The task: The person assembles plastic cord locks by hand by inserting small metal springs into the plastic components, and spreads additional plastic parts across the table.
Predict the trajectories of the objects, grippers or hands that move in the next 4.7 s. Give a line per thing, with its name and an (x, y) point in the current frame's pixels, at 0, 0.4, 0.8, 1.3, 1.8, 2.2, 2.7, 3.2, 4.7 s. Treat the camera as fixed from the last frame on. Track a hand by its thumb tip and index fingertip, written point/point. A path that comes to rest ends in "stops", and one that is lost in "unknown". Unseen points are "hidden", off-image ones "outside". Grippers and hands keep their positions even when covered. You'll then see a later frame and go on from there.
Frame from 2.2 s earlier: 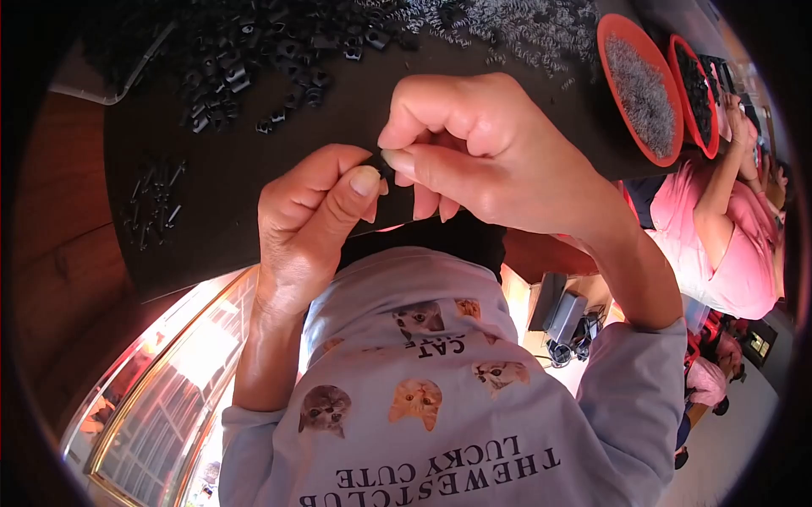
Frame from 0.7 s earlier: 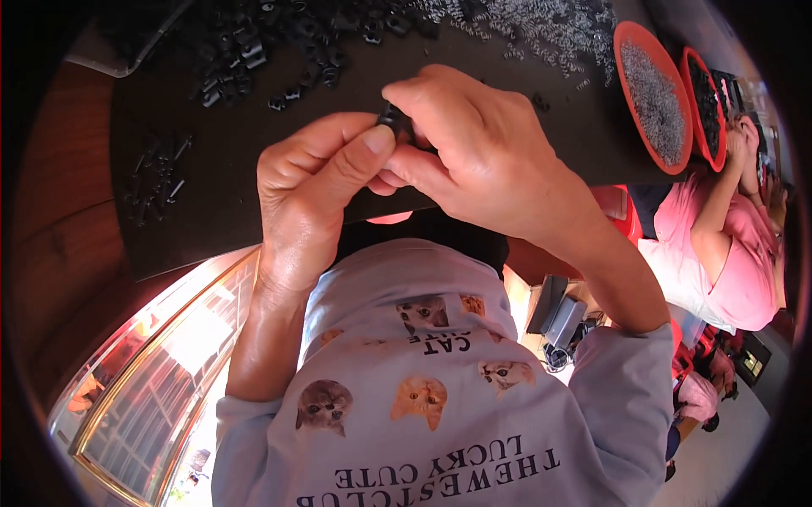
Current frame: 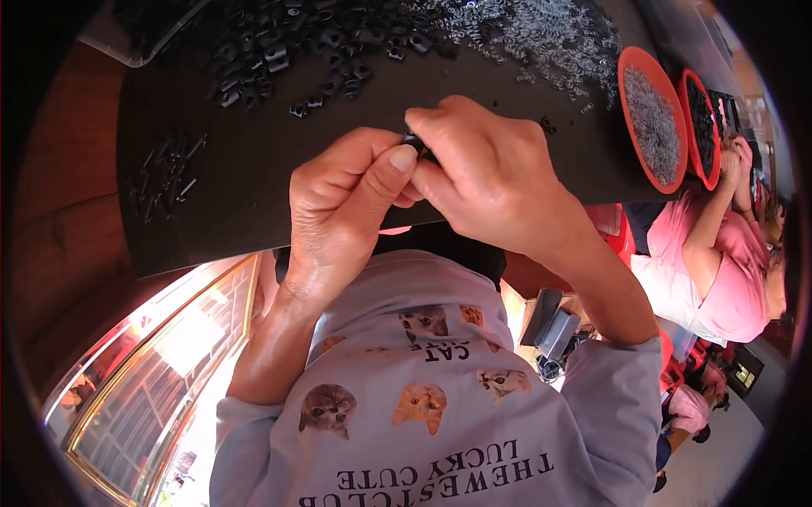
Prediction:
black plastic cord lock: (415, 144) (409, 142) (403, 140) (375, 147) (394, 156) (407, 160) (422, 164) (416, 167) hidden
left hand: (404, 152)/(418, 163) (393, 149)/(404, 173) (391, 148)/(404, 170) (370, 156)/(393, 172) (388, 161)/(405, 175) (411, 175)/(404, 191) (429, 175)/(412, 188) (408, 168)/(419, 186) (427, 173)/(433, 179)
right hand: (414, 168)/(433, 145) (410, 184)/(409, 142) (407, 163)/(413, 128) (400, 183)/(383, 140) (388, 137)/(436, 147) (391, 160)/(445, 165) (416, 141)/(475, 161) (413, 196)/(425, 147) (408, 47)/(407, 38)

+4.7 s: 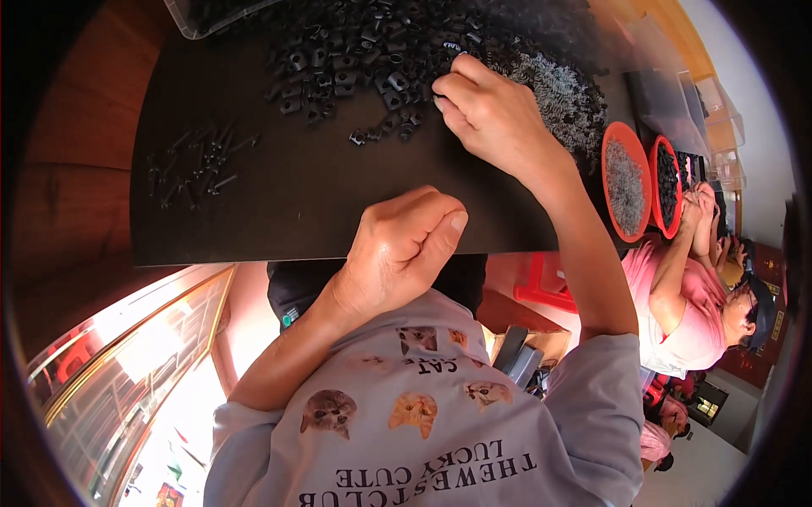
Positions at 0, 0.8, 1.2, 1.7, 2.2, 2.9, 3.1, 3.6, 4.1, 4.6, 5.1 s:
black plastic cord lock housing: hidden hidden hidden (429, 188) (439, 197) (447, 200) (448, 199) (461, 214) stops
small metal spring: hidden hidden hidden hidden hidden (524, 122) (526, 133) (472, 200) hidden hidden hidden
left hand: (460, 213)/(459, 218) (459, 206)/(456, 214) (455, 200)/(459, 208) (439, 192)/(439, 217) (446, 204)/(439, 219) (458, 212)/(440, 218) (461, 210)/(445, 212) (468, 223)/(451, 219) (469, 231)/(447, 231) (466, 230)/(457, 226) (464, 223)/(449, 224)
right hand: (445, 101)/(447, 94) (459, 110)/(462, 106) (441, 105)/(451, 102) (461, 172)/(454, 155) (508, 124)/(511, 118) (527, 133)/(522, 117) (522, 142)/(522, 135) (476, 189)/(480, 190) (471, 224)/(488, 226) (471, 217)/(478, 214) (455, 122)/(451, 112)

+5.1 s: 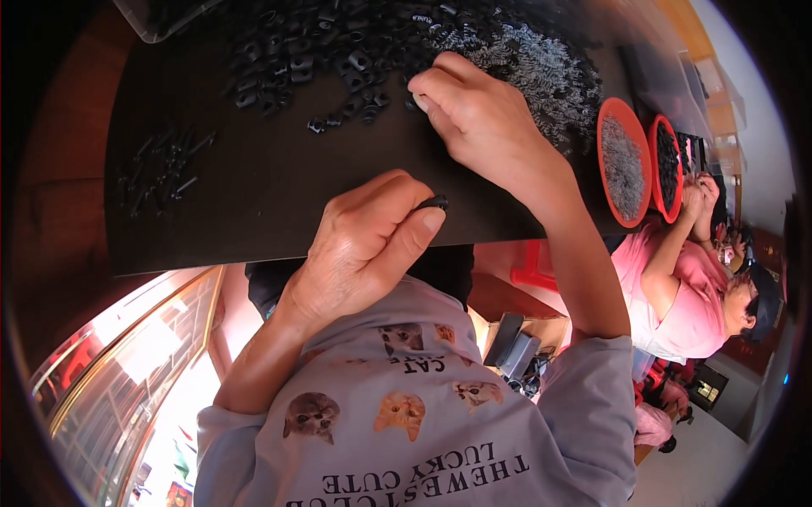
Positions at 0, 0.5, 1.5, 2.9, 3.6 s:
black plastic cord lock housing: (434, 204) (431, 200) (425, 192) (423, 182) (424, 180)
right hand: (429, 102)/(425, 92) (422, 110)/(432, 99) (427, 122)/(426, 110) (451, 171)/(441, 157) (449, 171)/(439, 152)

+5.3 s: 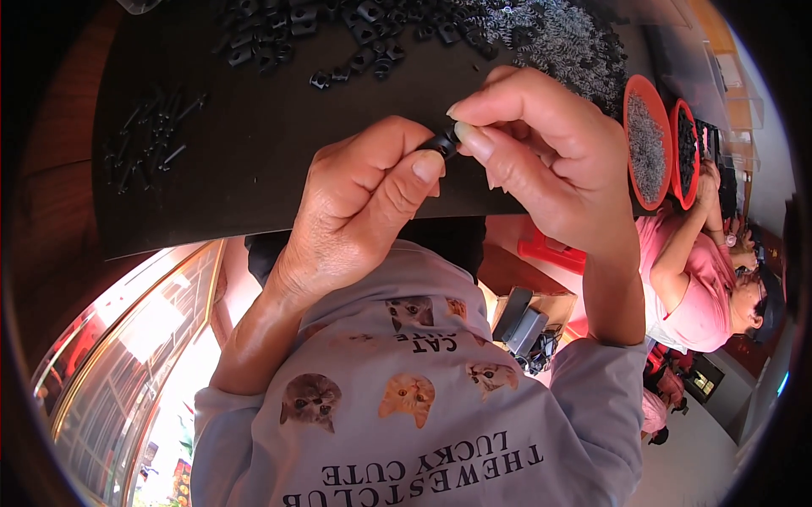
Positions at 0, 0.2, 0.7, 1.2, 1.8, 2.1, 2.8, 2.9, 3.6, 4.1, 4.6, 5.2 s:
black plastic cord lock housing: (439, 147) (441, 148) (443, 147) (443, 146) (443, 150) (439, 151) (439, 157) (439, 158) (439, 159) (438, 153) (441, 154) (417, 141)
small black plastic plunger: (453, 134) (456, 136) (455, 133) (455, 130) (457, 135) (474, 119) (457, 146) (455, 147) (453, 149) (451, 146) (453, 147) (429, 134)
left hand: (432, 155)/(440, 170) (430, 155)/(438, 170) (430, 158)/(440, 168) (430, 157)/(441, 171) (431, 159)/(443, 172) (428, 158)/(437, 172) (426, 164)/(437, 176) (427, 165)/(437, 177) (433, 165)/(437, 176) (440, 161)/(439, 173) (443, 167)/(438, 172) (414, 150)/(426, 162)
right hand: (467, 137)/(458, 116) (473, 133)/(459, 114) (469, 134)/(455, 115) (472, 128)/(458, 108) (475, 131)/(458, 112) (488, 116)/(478, 103) (475, 140)/(466, 135) (474, 141)/(464, 135) (476, 148)/(468, 146) (472, 143)/(479, 146) (469, 146)/(461, 148) (441, 137)/(449, 133)

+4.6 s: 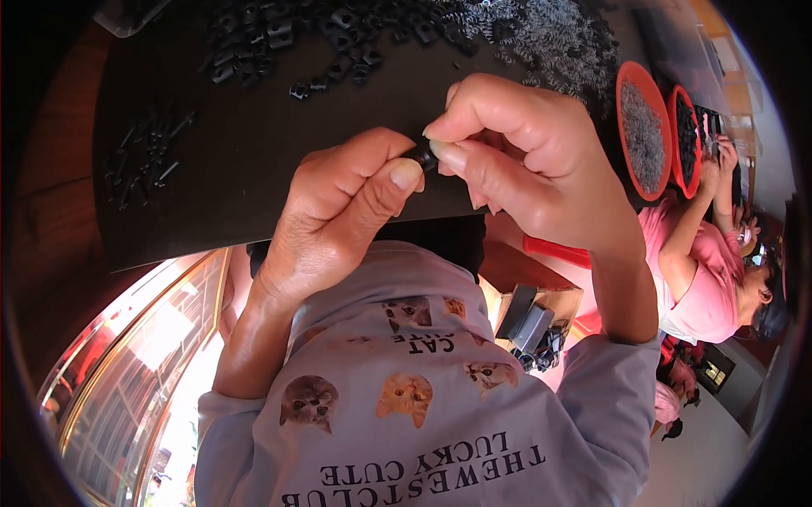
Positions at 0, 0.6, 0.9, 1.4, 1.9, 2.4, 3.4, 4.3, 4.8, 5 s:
black plastic cord lock housing: (420, 156) (395, 145) (402, 141) (417, 165) (413, 156) (441, 142) hidden hidden hidden hidden
small black plastic plunger: (429, 150) (406, 137) (409, 127) (414, 145) (411, 139) (442, 127) hidden hidden hidden hidden
black plastic cord lock housing: hidden hidden hidden hidden hidden hidden hidden (432, 52) (414, 136) (394, 139)
left hand: (419, 169)/(421, 174) (391, 155)/(407, 165) (384, 145)/(412, 153) (402, 159)/(417, 176) (384, 151)/(408, 152) (377, 145)/(409, 152) (398, 154)/(416, 165) (402, 156)/(420, 167) (365, 127)/(412, 147) (369, 139)/(411, 156)
right hand: (445, 147)/(437, 150) (417, 139)/(426, 135) (401, 193)/(423, 125) (418, 194)/(440, 144) (411, 175)/(428, 133) (424, 161)/(458, 123) (493, 16)/outside (443, 65)/(448, 55) (428, 149)/(420, 124) (410, 154)/(401, 128)

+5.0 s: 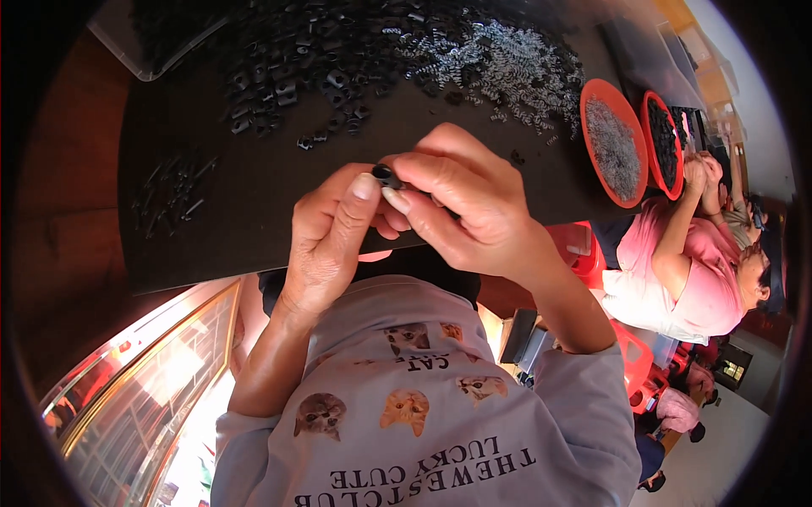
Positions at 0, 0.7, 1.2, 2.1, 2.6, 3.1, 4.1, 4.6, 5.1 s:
black plastic cord lock housing: (387, 177) (382, 188) (389, 188) (392, 190) stops
left hand: (367, 178)/(402, 191) (382, 186)/(395, 214) (390, 189)/(398, 213) (396, 193)/(401, 214) (405, 197)/(404, 214) (400, 199)/(406, 215) (410, 197)/(405, 213) (407, 197)/(406, 214) (398, 193)/(405, 207)
right hand: (400, 189)/(391, 168) (492, 121)/(491, 112) (491, 108)/(493, 101) (464, 113)/(450, 93) (454, 115)/(448, 91) (441, 118)/(446, 102) (428, 106)/(437, 100) (442, 95)/(446, 91) (460, 97)/(458, 89)

